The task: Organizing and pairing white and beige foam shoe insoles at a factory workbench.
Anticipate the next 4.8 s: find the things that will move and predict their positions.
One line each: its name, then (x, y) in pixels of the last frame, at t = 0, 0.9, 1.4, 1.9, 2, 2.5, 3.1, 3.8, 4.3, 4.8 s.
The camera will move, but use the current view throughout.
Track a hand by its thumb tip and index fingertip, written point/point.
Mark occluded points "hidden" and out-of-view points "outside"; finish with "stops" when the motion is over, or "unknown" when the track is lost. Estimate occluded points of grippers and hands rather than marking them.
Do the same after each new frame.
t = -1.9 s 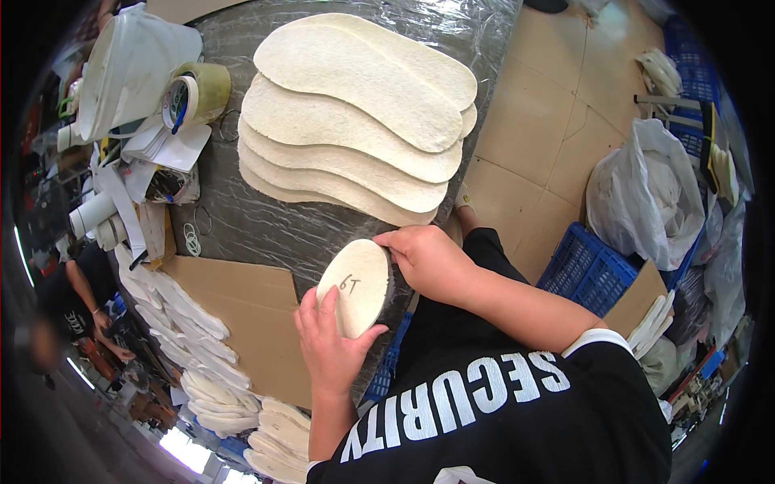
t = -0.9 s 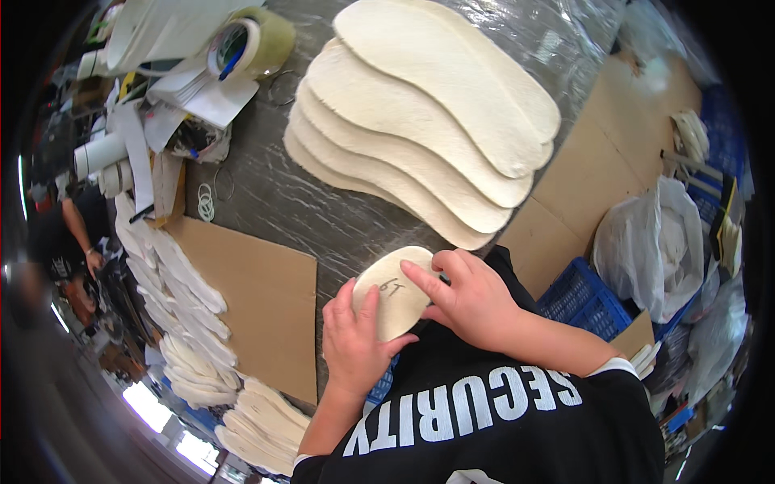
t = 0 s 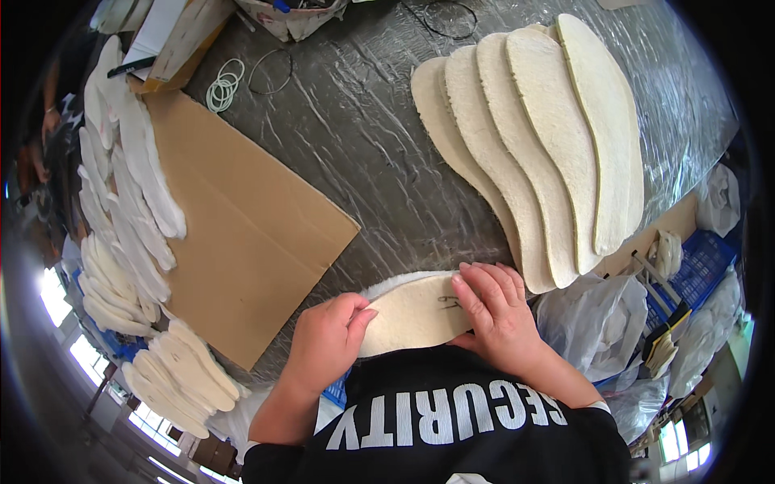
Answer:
beige insole marked 6T with white fleece layer: (409, 315) (390, 303) (376, 299) (371, 313) (371, 314) (373, 310) (372, 322) (370, 331) stops
left hand: (368, 313)/(361, 308) (322, 326)/(318, 317) (326, 318)/(329, 296) (315, 318)/(320, 311) (324, 316)/(332, 308) (332, 312)/(340, 311) (339, 313)/(345, 314) (338, 328)/(346, 323) (340, 330)/(347, 326) (340, 334)/(346, 332)
right hand: (461, 344)/(452, 280) (440, 336)/(401, 274) (379, 322)/(327, 298) (391, 333)/(338, 300) (391, 331)/(337, 301) (397, 325)/(339, 299) (388, 341)/(335, 325) (387, 346)/(340, 327) unknown

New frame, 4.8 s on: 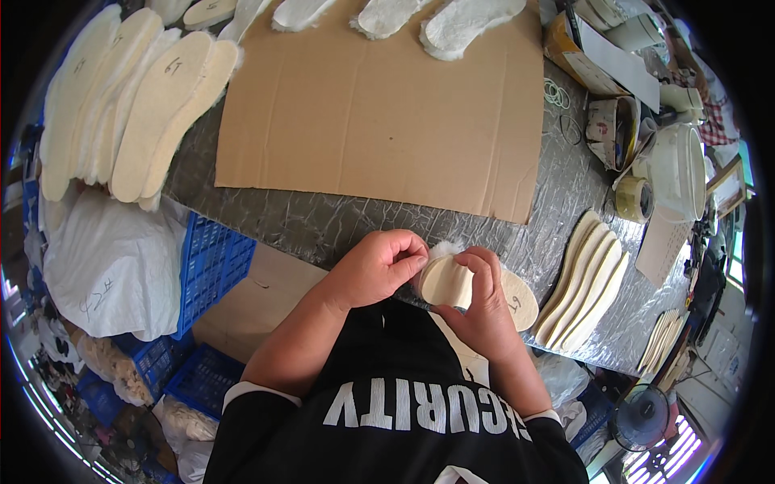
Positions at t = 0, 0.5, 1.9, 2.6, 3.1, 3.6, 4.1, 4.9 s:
beige insole marked 6T with white fleece layer: (463, 283) (464, 284) (455, 280) (444, 278) (428, 277) (421, 279) (439, 304) (441, 315)
left hand: (420, 261)/(423, 265) (425, 267)/(422, 270) (416, 251)/(417, 248) (402, 264)/(396, 259) (369, 259)/(365, 247) (390, 279)/(403, 246) (394, 312)/(405, 279) (412, 308)/(425, 309)

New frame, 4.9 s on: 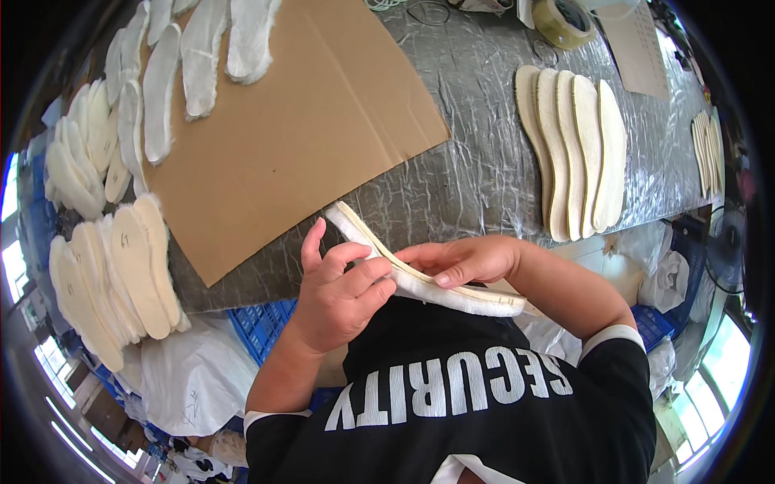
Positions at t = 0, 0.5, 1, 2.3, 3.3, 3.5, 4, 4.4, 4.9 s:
beige insole marked 6T with white fleece layer: (414, 282) (424, 296) (422, 312) (426, 323) (418, 329) (418, 329) (410, 314) (396, 313) (400, 240)
left hand: (384, 290)/(390, 287) (402, 299)/(401, 297) (402, 304)/(397, 306) (417, 321)/(412, 318) (367, 328)/(377, 290) (368, 326)/(378, 298) (371, 321)/(365, 290) (349, 308)/(344, 278) (323, 250)/(339, 251)
right hand: (437, 290)/(388, 266) (418, 282)/(389, 280) (414, 290)/(391, 295) (412, 299)/(389, 306) (440, 356)/(393, 317) (438, 354)/(392, 319) (479, 329)/(414, 309) (483, 312)/(427, 301) (442, 281)/(413, 213)

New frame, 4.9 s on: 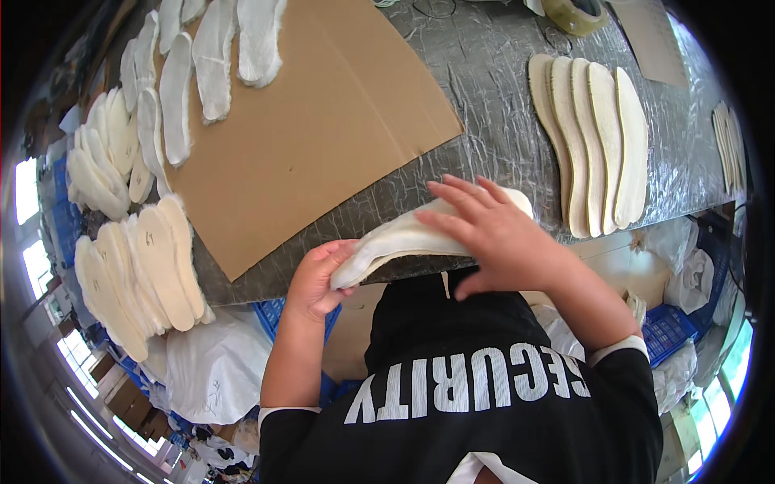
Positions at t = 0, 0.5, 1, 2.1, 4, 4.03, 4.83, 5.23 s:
beige insole marked 6T with white fleece layer: (418, 235) (447, 246) (460, 260) (440, 268) (439, 269) (439, 269) (438, 275) (433, 271)
left hand: (343, 245)/(360, 246) (407, 270)/(394, 243) (418, 258)/(418, 246) (412, 258)/(407, 251) (408, 252)/(406, 248) (408, 251)/(407, 246) (419, 258)/(416, 251) (413, 269)/(412, 235)
right hand: (459, 277)/(429, 208) (479, 254)/(433, 218) (442, 238)/(453, 244) (442, 261)/(445, 248) (450, 279)/(441, 243) (450, 279)/(441, 244) (441, 283)/(436, 257) (446, 284)/(439, 262)

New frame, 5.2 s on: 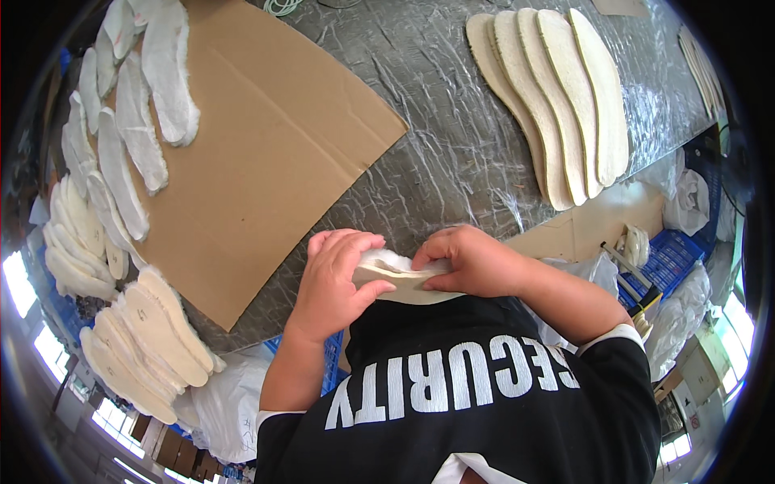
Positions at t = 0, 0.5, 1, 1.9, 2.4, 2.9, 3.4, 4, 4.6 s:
beige insole marked 6T with white fleece layer: (412, 282) (406, 286) (402, 286) (402, 290) (397, 292) (394, 291) (387, 294) (385, 305) (367, 305)
left hand: (390, 285)/(380, 252) (389, 295)/(383, 268) (388, 298)/(382, 277) (386, 297)/(382, 279) (383, 297)/(382, 281) (381, 301)/(377, 271) (366, 304)/(359, 275) (369, 302)/(360, 299) (350, 298)/(346, 291)
right hand: (429, 291)/(417, 269) (433, 293)/(419, 273) (413, 290)/(402, 263) (411, 274)/(412, 270) (407, 300)/(403, 274) (402, 296)/(407, 277) (406, 294)/(409, 274) (397, 307)/(400, 285) (360, 299)/(360, 282)

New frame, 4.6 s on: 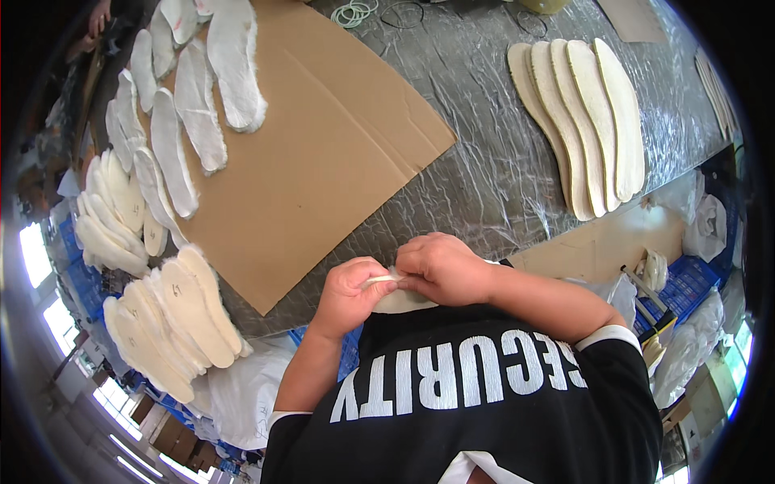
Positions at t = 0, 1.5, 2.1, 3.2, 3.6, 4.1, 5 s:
beige insole marked 6T with white fleece layer: (407, 295) (443, 191) (456, 277) (438, 310) (431, 320) (418, 327) (429, 339)
left hand: (392, 288)/(388, 282) (422, 205)/(422, 213) (428, 268)/(441, 264) (400, 303)/(400, 298) (392, 314)/(392, 306) (382, 315)/(376, 313) (401, 335)/(406, 326)
right hand: (401, 290)/(402, 274) (424, 235)/(470, 151) (442, 249)/(413, 252) (424, 287)/(430, 287) (433, 310)/(439, 307) (433, 323)/(429, 315) (429, 329)/(429, 319)

